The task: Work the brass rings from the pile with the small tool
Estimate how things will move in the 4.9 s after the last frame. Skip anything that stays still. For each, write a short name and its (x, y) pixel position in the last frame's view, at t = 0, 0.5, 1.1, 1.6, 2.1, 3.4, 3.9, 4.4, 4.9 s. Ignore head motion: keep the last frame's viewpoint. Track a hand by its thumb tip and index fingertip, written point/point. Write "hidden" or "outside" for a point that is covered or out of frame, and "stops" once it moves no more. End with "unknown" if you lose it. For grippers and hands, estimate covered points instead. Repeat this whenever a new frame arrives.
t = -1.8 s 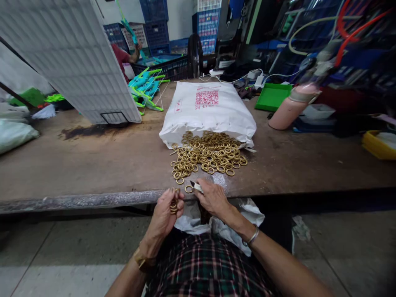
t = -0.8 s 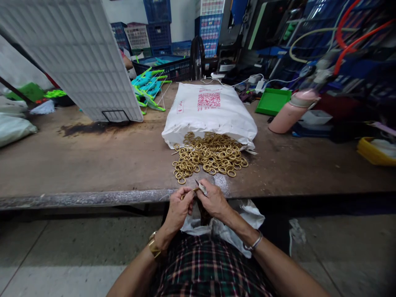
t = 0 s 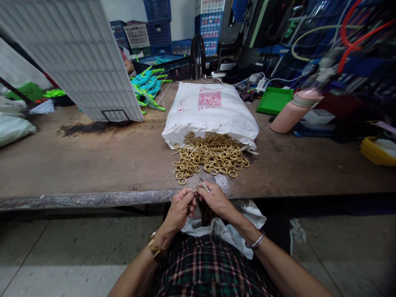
small knife with white wrapped handle: (205, 186) (206, 189) (201, 192) (186, 178) (199, 176) (208, 183) (208, 182) (204, 191) (202, 192)
brass ring: (183, 181) (183, 181) (183, 181) (181, 181) (195, 182) (199, 190) (199, 190) (197, 192) (196, 192)
left hand: (194, 191)/(195, 196) (193, 191)/(193, 197) (197, 200)/(195, 208) (174, 195)/(175, 198) (178, 192)/(178, 194) (200, 189)/(200, 195) (198, 189)/(199, 196) (196, 189)/(196, 196) (195, 189)/(195, 196)
right hand: (198, 188)/(200, 196) (203, 191)/(201, 196) (203, 197)/(199, 196) (186, 181)/(189, 177) (200, 179)/(199, 177) (200, 185)/(203, 193) (201, 186)/(202, 192) (204, 194)/(202, 198) (203, 196)/(200, 198)

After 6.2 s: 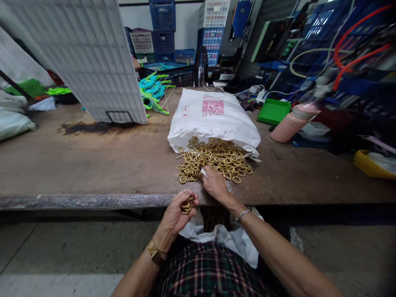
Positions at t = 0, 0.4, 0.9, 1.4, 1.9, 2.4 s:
small knife with white wrapped handle: (204, 172) (205, 190) (209, 191) (209, 185) stops
left hand: (190, 193)/(191, 195) (197, 190)/(196, 188) (198, 191)/(196, 197) (199, 192)/(198, 197) stops
right hand: (205, 175)/(204, 174) (205, 193)/(199, 190) (201, 190)/(202, 194) (201, 187)/(202, 194) (200, 190)/(203, 195) (203, 190)/(204, 196)

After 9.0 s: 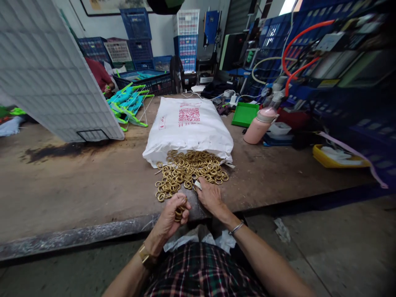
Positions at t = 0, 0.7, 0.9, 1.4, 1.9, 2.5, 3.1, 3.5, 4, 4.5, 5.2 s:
small knife with white wrapped handle: (197, 184) (204, 187) (203, 187) (201, 188) (198, 193) (201, 191) (193, 199) (202, 191) (218, 186) (206, 191) (199, 197)
bunch of brass rings: (179, 214) (179, 211) (180, 210) (183, 206) (181, 204) hidden hidden hidden (183, 214) (181, 212) hidden
brass ring: hidden (197, 188) (195, 194) (194, 201) (190, 198) (192, 196) (187, 199) (194, 203) hidden hidden hidden
brass ring: (214, 188) (214, 188) (214, 188) (214, 188) (214, 188) (214, 188) (214, 188) (214, 188) (207, 191) (199, 194) (188, 206)
left hand: (185, 199)/(186, 199) (187, 197)/(185, 197) (187, 196)/(189, 190) (193, 202)/(195, 199) (189, 198)/(192, 202) (190, 197)/(188, 202) (189, 198)/(187, 202) (192, 205)/(190, 211) (189, 199)/(190, 199) (189, 199)/(186, 202) (188, 203)/(188, 207)
right hand: (198, 186)/(198, 183) (200, 188)/(198, 191) (196, 192)/(194, 188) (192, 196)/(192, 192) (190, 194)/(194, 201) (195, 192)/(196, 199) (197, 204)/(193, 201) (205, 197)/(202, 192) (218, 189)/(218, 186) (202, 192)/(200, 192) (191, 198)/(193, 204)

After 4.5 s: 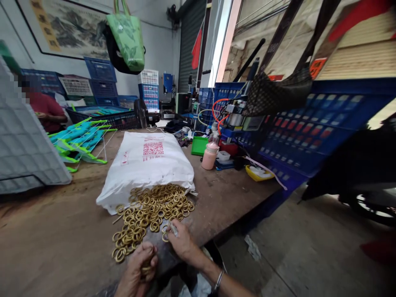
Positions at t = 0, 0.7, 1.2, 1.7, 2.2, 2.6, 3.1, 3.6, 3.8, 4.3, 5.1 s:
small knife with white wrapped handle: (174, 229) (166, 239) (165, 246) (162, 262) (161, 260) (171, 240) (167, 230) (168, 233) (168, 233) (167, 234) (174, 248)
bunch of brass rings: (146, 268) hidden hidden hidden hidden hidden outside hidden hidden hidden hidden
brass ring: (166, 236) (154, 255) (153, 265) (150, 275) (150, 267) (165, 285) hidden hidden hidden hidden hidden
brass ring: hidden (164, 231) (164, 231) (164, 231) (164, 231) (164, 231) hidden hidden hidden hidden (164, 256)
left hand: (154, 245)/(153, 251) (154, 252)/(155, 257) (154, 258)/(156, 268) (151, 263)/(152, 274) (152, 259)/(152, 270) (165, 285)/outside (155, 291)/(156, 295) (157, 294)/(157, 290) (159, 296)/outside outside outside
right hand: (170, 232)/(168, 232) (157, 244)/(161, 251) (156, 250)/(160, 261) (163, 266)/(159, 272) (164, 266)/(159, 266) (173, 243)/(170, 240) (168, 232)/(168, 226) (170, 236)/(171, 229) (170, 236)/(171, 230) (170, 236)/(171, 230) (167, 252)/(168, 251)

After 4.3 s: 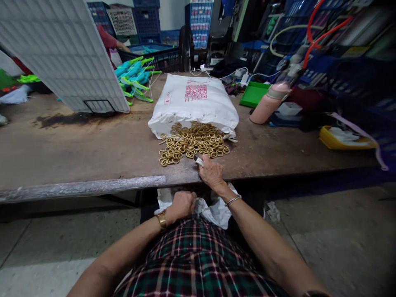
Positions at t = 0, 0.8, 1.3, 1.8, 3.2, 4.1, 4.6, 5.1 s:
small knife with white wrapped handle: (199, 162) (204, 170) (203, 179) (200, 176) (192, 157) (207, 157) (201, 161) (199, 160)
brass ring: hidden (196, 171) (193, 179) (192, 180) (184, 178) hidden hidden hidden
brass ring: hidden hidden (190, 154) (190, 154) (190, 154) (195, 160) (193, 163) (192, 166)
left hand: (196, 206)/(197, 202) (186, 197)/(187, 190) (193, 177)/(191, 183) (192, 180)/(192, 186) (186, 177)/(186, 177) (193, 158)/(191, 157) (192, 163)/(193, 165) (191, 162)/(190, 167)
right hand: (202, 164)/(203, 161) (199, 170)/(199, 171) (196, 179)/(196, 182) (193, 176)/(196, 183) (191, 158)/(191, 152) (198, 156)/(197, 160) (194, 159)/(197, 166) (194, 160)/(195, 168)

